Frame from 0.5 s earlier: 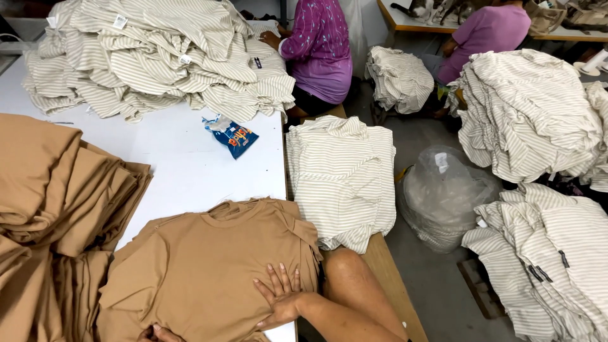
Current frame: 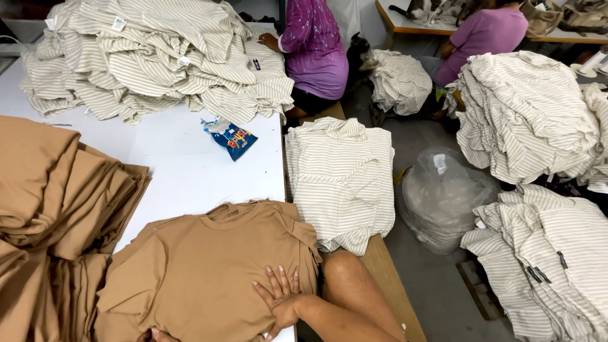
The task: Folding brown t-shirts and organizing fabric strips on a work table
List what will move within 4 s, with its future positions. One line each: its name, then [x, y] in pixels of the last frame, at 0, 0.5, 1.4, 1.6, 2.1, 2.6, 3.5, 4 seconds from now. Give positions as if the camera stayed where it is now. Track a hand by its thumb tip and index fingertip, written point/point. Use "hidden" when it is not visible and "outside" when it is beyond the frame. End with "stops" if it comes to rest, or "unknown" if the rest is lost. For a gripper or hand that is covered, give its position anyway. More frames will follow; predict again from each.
brown t-shirt: hidden [212, 281] [214, 278] [215, 280] [214, 280] [223, 289] outside [306, 330]
right hand: outside/[254, 282] outside/[256, 283] [303, 283]/[308, 278] [286, 297]/[295, 292] [304, 270]/[308, 272] [323, 261]/[316, 259] [423, 312]/[453, 311] [429, 281]/[418, 273]

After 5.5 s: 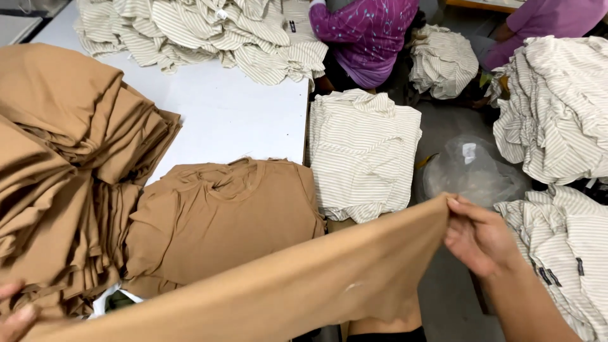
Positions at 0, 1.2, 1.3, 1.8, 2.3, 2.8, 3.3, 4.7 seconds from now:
brown t-shirt: [280, 290] [237, 224] stops
long brown fabric strip: hidden outside outside outside outside outside outside [229, 218]
left hand: [41, 301]/[29, 275] [125, 288]/[121, 288] [127, 292]/[121, 290] [220, 334]/[200, 325] outside outside outside [131, 248]/[117, 251]
right hand: [447, 202]/[447, 199] [349, 229]/[355, 233] [350, 232]/[357, 233] [292, 295]/[284, 285] [284, 296]/[290, 277] [297, 280]/[300, 273] [293, 303]/[305, 296] [330, 202]/[336, 209]

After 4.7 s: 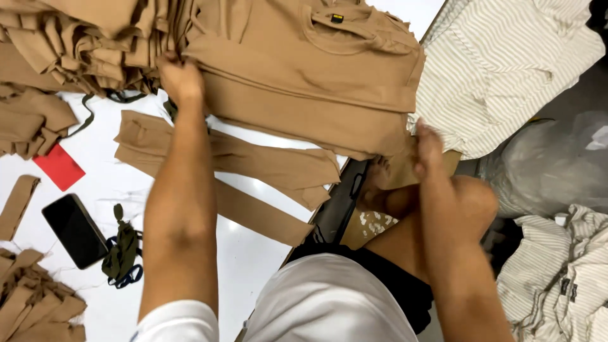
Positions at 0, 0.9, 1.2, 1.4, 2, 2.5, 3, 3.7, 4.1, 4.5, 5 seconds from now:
pile of short brown fabric strips: [36, 302] [36, 302] [16, 302] [13, 300] [68, 328] outside outside stops
short brown fabric strip: hidden hidden hidden hidden hidden hidden outside outside outside [271, 123] [306, 93]
left hand: [190, 62]/[176, 58] outside [1, 311]/outside outside [63, 298]/[49, 298] [85, 323]/[75, 321] outside outside [35, 339]/[27, 333] [261, 98]/[255, 86] [249, 99]/[238, 92]
right hand: [418, 120]/[419, 131] [414, 141]/[406, 126] [411, 145]/[404, 132] [414, 148]/[409, 141] [402, 145]/[398, 146] [394, 135]/[391, 132] [400, 144]/[394, 135] [402, 142]/[395, 133] [396, 137]/[391, 131] [402, 145]/[405, 135] [410, 138]/[406, 135]

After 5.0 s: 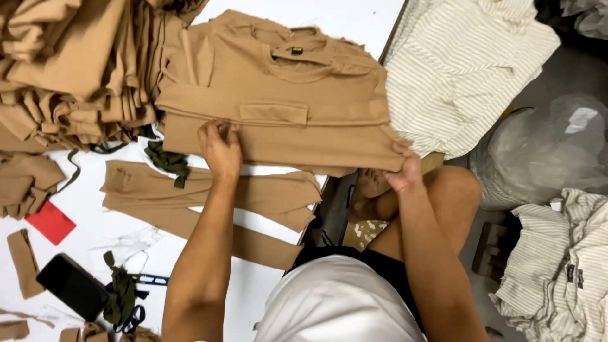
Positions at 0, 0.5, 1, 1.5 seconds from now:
brown t-shirt: [280, 103] [297, 111] [248, 100] [249, 105]
left hand: [234, 128]/[223, 122] [301, 144]/[290, 125] [226, 183]/[218, 174] [195, 143]/[190, 149]
right hand: [394, 145]/[390, 141] [425, 135]/[417, 123] [209, 141]/[213, 115] [287, 130]/[299, 124]

